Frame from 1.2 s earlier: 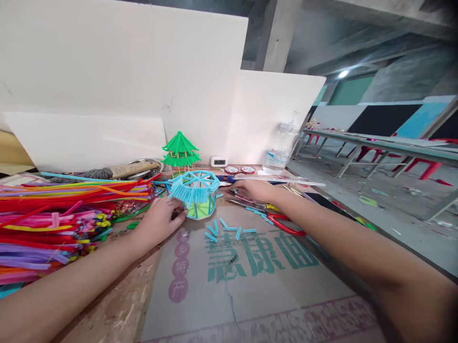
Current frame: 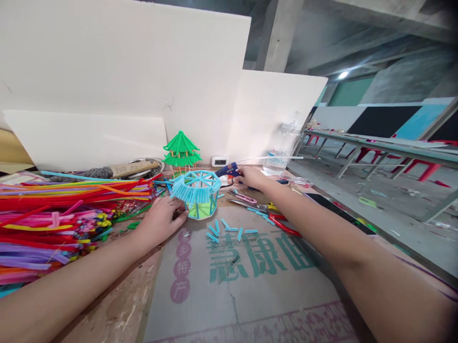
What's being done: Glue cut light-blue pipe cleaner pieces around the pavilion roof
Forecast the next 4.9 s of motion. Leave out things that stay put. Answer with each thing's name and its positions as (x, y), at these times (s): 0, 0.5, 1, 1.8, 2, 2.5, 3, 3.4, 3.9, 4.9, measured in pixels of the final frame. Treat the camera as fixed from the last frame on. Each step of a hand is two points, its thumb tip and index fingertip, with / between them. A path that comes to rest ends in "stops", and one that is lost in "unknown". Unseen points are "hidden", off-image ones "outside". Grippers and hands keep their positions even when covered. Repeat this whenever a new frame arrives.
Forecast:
short light-blue pipe cleaner piece: hidden hidden (235, 174) (217, 193) (215, 194) (212, 195) (210, 196) (211, 196) (210, 196) hidden
right hand: (236, 179)/(237, 176) (240, 189)/(232, 188) (235, 176)/(235, 177) (218, 192)/(221, 200) (218, 194)/(220, 203) (212, 196)/(216, 206) (210, 197)/(214, 207) (213, 195)/(214, 208) (211, 197)/(213, 211) (212, 207)/(208, 189)

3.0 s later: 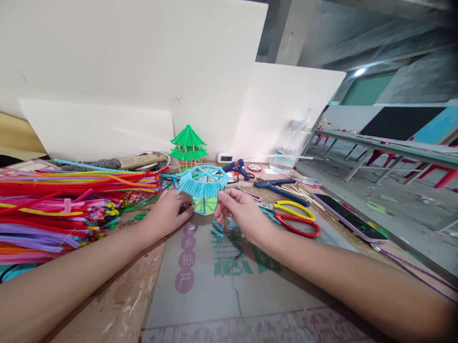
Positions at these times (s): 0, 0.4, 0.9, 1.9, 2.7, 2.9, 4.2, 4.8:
right hand: (217, 191)/(220, 202) (220, 190)/(220, 203) (217, 192)/(219, 205) (218, 202)/(214, 183) (222, 198)/(217, 187) (224, 195)/(219, 188) (234, 179)/(230, 180) (225, 185)/(226, 186)

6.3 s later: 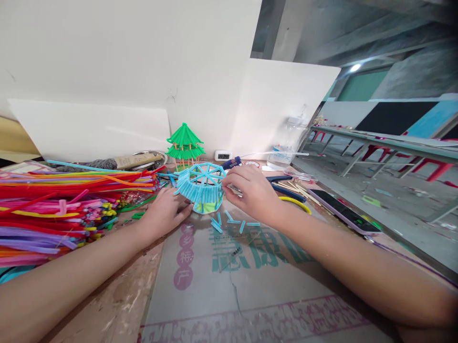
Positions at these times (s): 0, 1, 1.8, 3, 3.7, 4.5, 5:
right hand: (227, 186)/(224, 188) (253, 193)/(255, 195) (225, 183)/(222, 194) (271, 142)/(277, 145) (256, 173)/(261, 176) (229, 191)/(225, 181) (223, 189)/(220, 187)

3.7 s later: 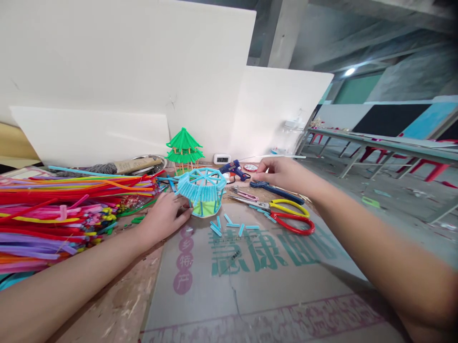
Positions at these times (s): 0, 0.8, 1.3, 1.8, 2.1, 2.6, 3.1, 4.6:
right hand: (254, 177)/(259, 179) (228, 194)/(224, 185) (222, 193)/(219, 190) (235, 177)/(237, 188) (237, 172)/(239, 181) (245, 167)/(249, 176) (238, 173)/(241, 176) (237, 171)/(237, 179)

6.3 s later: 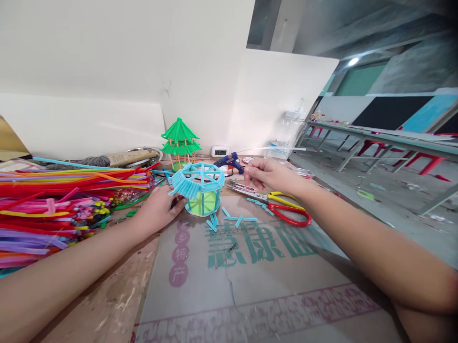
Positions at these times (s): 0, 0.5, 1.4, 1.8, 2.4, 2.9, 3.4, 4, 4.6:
dark blue hot glue gun: (228, 159) (228, 159) (228, 159) (228, 159) (228, 159) (228, 159) (229, 159) (237, 149) (257, 178)
left hand: (185, 200)/(186, 199) (186, 200)/(187, 199) (185, 200)/(185, 200) (185, 200)/(183, 202) (186, 200)/(188, 199) (186, 200)/(187, 198) (187, 200)/(182, 201) (187, 200)/(180, 206) (187, 201)/(178, 206)
right hand: (242, 171)/(246, 183) (243, 198)/(235, 198) (253, 192)/(247, 190) (253, 195)/(251, 200) (253, 200)/(248, 202) (244, 176)/(245, 177) (233, 170)/(234, 163) (237, 159)/(242, 163) (243, 187)/(246, 194)

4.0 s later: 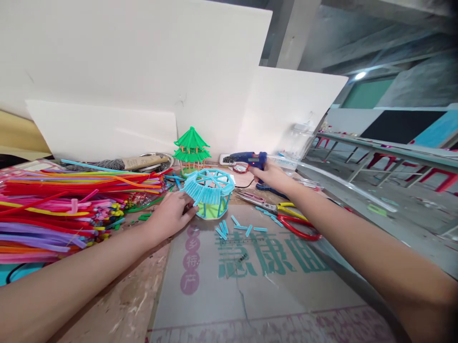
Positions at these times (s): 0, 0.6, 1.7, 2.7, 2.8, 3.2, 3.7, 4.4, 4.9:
dark blue hot glue gun: (248, 159) (270, 189) (266, 195) stops
right hand: (248, 168)/(252, 172) (255, 197)/(257, 204) (253, 204)/(254, 201) (252, 204)/(250, 197) (251, 204)/(253, 200) (252, 205)/(254, 200) (251, 205)/(252, 198) (252, 203)/(255, 200) (252, 203)/(259, 203)

